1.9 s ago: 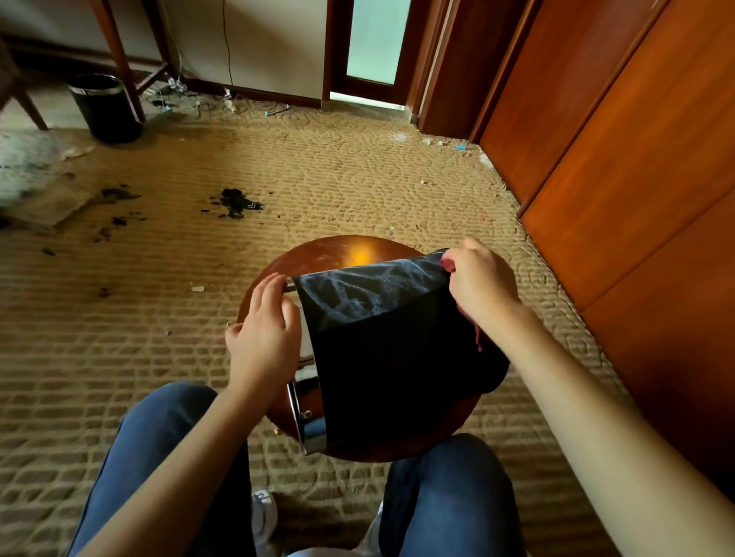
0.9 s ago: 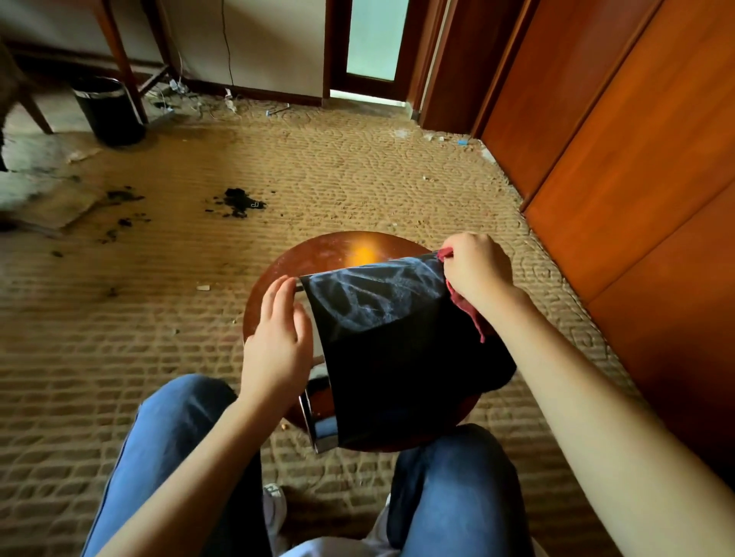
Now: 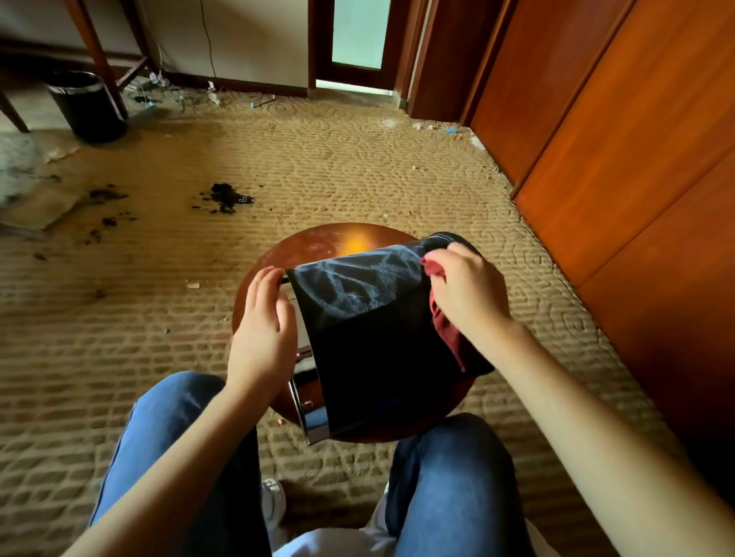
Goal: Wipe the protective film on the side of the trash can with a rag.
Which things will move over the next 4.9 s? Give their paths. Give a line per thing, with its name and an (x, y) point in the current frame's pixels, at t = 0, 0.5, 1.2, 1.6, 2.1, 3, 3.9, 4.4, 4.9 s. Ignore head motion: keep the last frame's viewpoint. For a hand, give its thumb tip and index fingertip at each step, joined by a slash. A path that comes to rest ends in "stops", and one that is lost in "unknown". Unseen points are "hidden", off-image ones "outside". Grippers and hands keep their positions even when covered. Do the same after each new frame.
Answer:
red rag: (443, 318) (430, 334) (433, 302) (439, 324) (415, 357) (390, 305) (474, 313) (473, 325) (440, 329)
left hand: (282, 294)/(278, 266) (277, 285)/(274, 258) (276, 290)/(276, 261) (279, 296)/(280, 268) (275, 294)/(280, 265) (270, 285)/(275, 259) stops
right hand: (442, 268)/(428, 262) (435, 285)/(419, 283) (431, 246)/(420, 243) (442, 275)/(434, 269) (420, 318)/(409, 306) (395, 318)/(388, 292) (481, 298)/(475, 268) (480, 297)/(464, 269) (446, 295)/(433, 267)

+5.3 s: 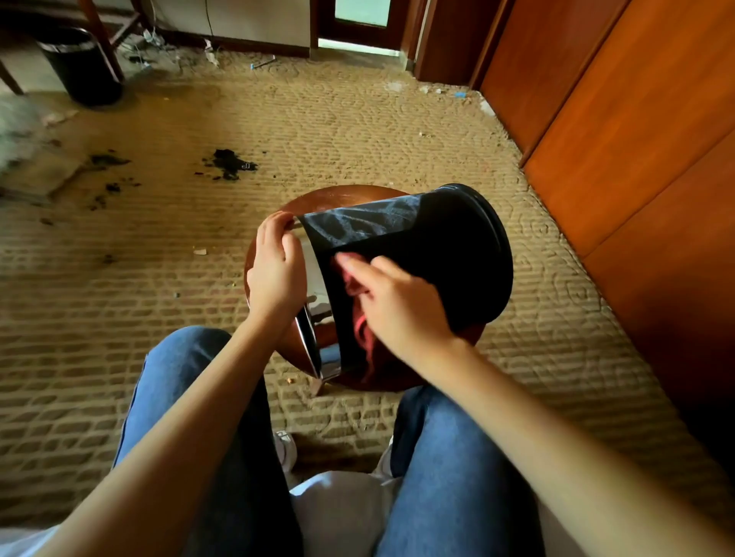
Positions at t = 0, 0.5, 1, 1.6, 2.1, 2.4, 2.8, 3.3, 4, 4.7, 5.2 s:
red rag: (361, 316) (338, 314) (331, 286) (377, 310) (350, 326) (531, 282) (599, 300) (495, 241) (500, 259) (460, 240) (380, 260)
right hand: (363, 281)/(338, 252) (348, 294)/(325, 254) (345, 286)/(328, 250) (387, 273)/(364, 240) (358, 291)/(334, 254) (513, 230)/(528, 212) (599, 265)/(616, 238) (478, 247)/(493, 228) (509, 287)/(500, 253) (443, 258)/(449, 249) (380, 275)/(372, 255)

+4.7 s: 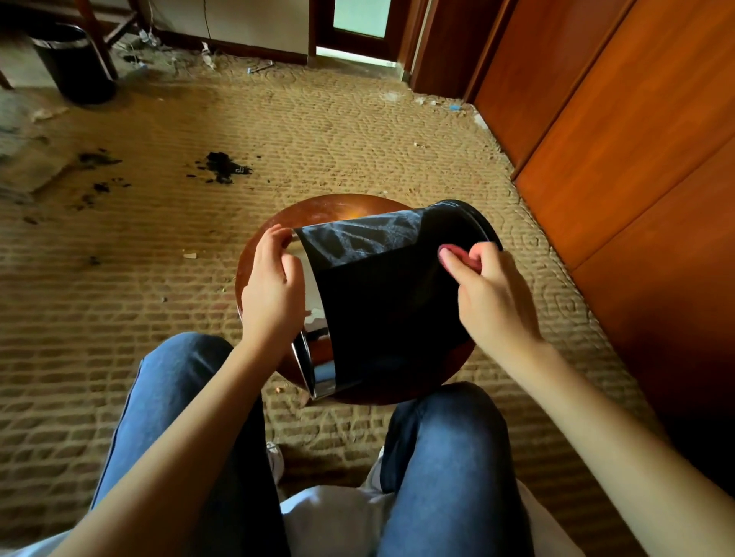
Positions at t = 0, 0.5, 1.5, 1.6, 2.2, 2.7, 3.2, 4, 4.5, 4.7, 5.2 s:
red rag: (457, 255) (377, 273) (360, 280) (435, 253) (449, 242) (465, 245) (471, 244) (322, 279) (312, 280) (454, 248) (429, 248)
right hand: (440, 273)/(446, 264) (376, 288)/(369, 269) (358, 300)/(345, 278) (441, 271)/(428, 250) (455, 257)/(452, 234) (475, 249)/(469, 230) (479, 250)/(473, 226) (326, 310)/(319, 283) (315, 312)/(307, 284) (457, 254)/(450, 225) (435, 256)/(425, 227)

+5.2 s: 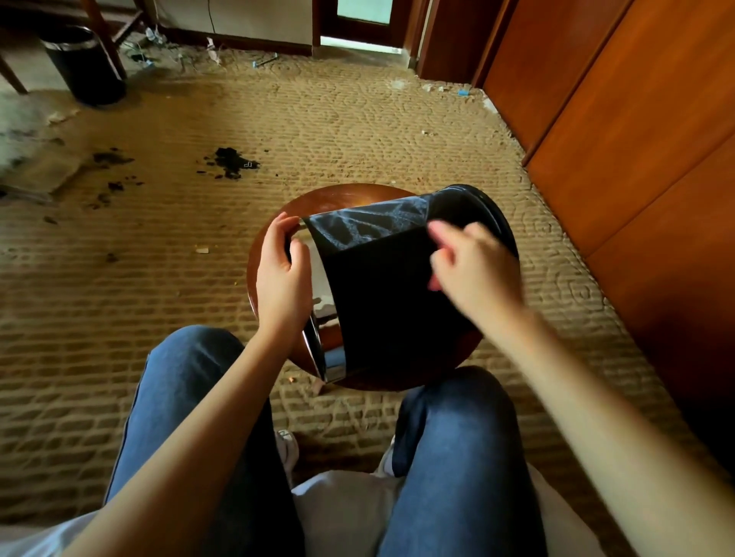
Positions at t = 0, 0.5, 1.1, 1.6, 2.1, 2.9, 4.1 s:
black trash can with chrome rim: (405, 278) (405, 279) (408, 282) (408, 282) (409, 284) (405, 282) (395, 254)
red rag: (435, 233) (410, 241) (498, 227) (454, 275) (430, 238) (544, 233) (515, 256)
left hand: (292, 240)/(298, 215) (290, 245)/(298, 220) (294, 249)/(302, 222) (294, 251)/(303, 223) (295, 252)/(303, 225) (297, 227)/(294, 249) (299, 220)/(301, 250)
right hand: (442, 241)/(431, 212) (420, 253)/(408, 222) (497, 226)/(489, 206) (463, 233)/(454, 211) (439, 247)/(429, 227) (547, 199)/(536, 192) (494, 218)/(492, 231)

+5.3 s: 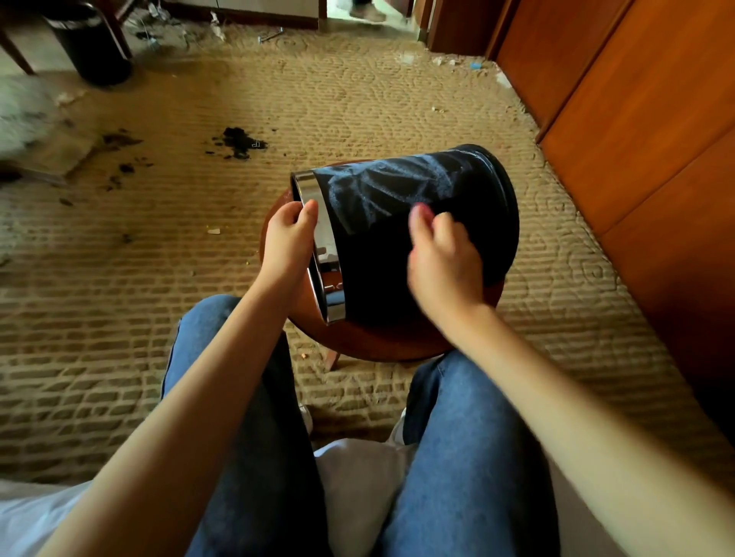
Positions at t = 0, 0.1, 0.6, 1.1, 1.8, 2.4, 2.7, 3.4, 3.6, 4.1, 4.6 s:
red rag: (423, 212) (348, 243) (425, 213) (371, 240) (349, 212) (360, 225) (475, 211) (371, 220) (383, 223) (357, 244) (361, 242)
left hand: (314, 198)/(321, 220) (313, 199)/(321, 217) (313, 197)/(319, 209) (314, 200)/(323, 218) (313, 199)/(319, 228) (314, 201)/(316, 231) (315, 201)/(318, 230) (315, 201)/(314, 234) (317, 203)/(316, 232) (317, 203)/(314, 235) (317, 206)/(313, 238)
right hand: (422, 247)/(423, 215) (359, 260)/(357, 244) (420, 246)/(425, 216) (385, 282)/(370, 242) (354, 235)/(341, 189) (362, 248)/(346, 207) (469, 225)/(474, 195) (366, 239)/(366, 205) (391, 251)/(380, 216) (357, 282)/(349, 243) (358, 279)/(357, 240)

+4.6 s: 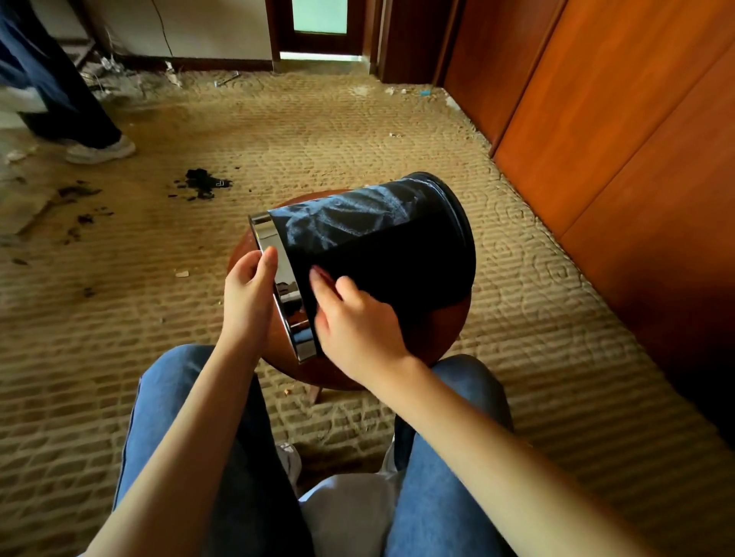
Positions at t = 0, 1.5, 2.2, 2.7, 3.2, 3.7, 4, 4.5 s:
red rag: (322, 274) (381, 241) (318, 276) (322, 267) (298, 271) (297, 258) (445, 214) (450, 213)
left hand: (273, 245)/(275, 275) (277, 247)/(283, 273) (276, 243)/(285, 268) (280, 252)/(287, 270) (281, 252)/(292, 260) stops
right hand: (322, 311)/(317, 273) (372, 271)/(374, 243) (329, 305)/(307, 276) (331, 299)/(311, 271) (305, 305)/(291, 277) (295, 294)/(290, 262) (436, 232)/(446, 200) (448, 227)/(453, 197)

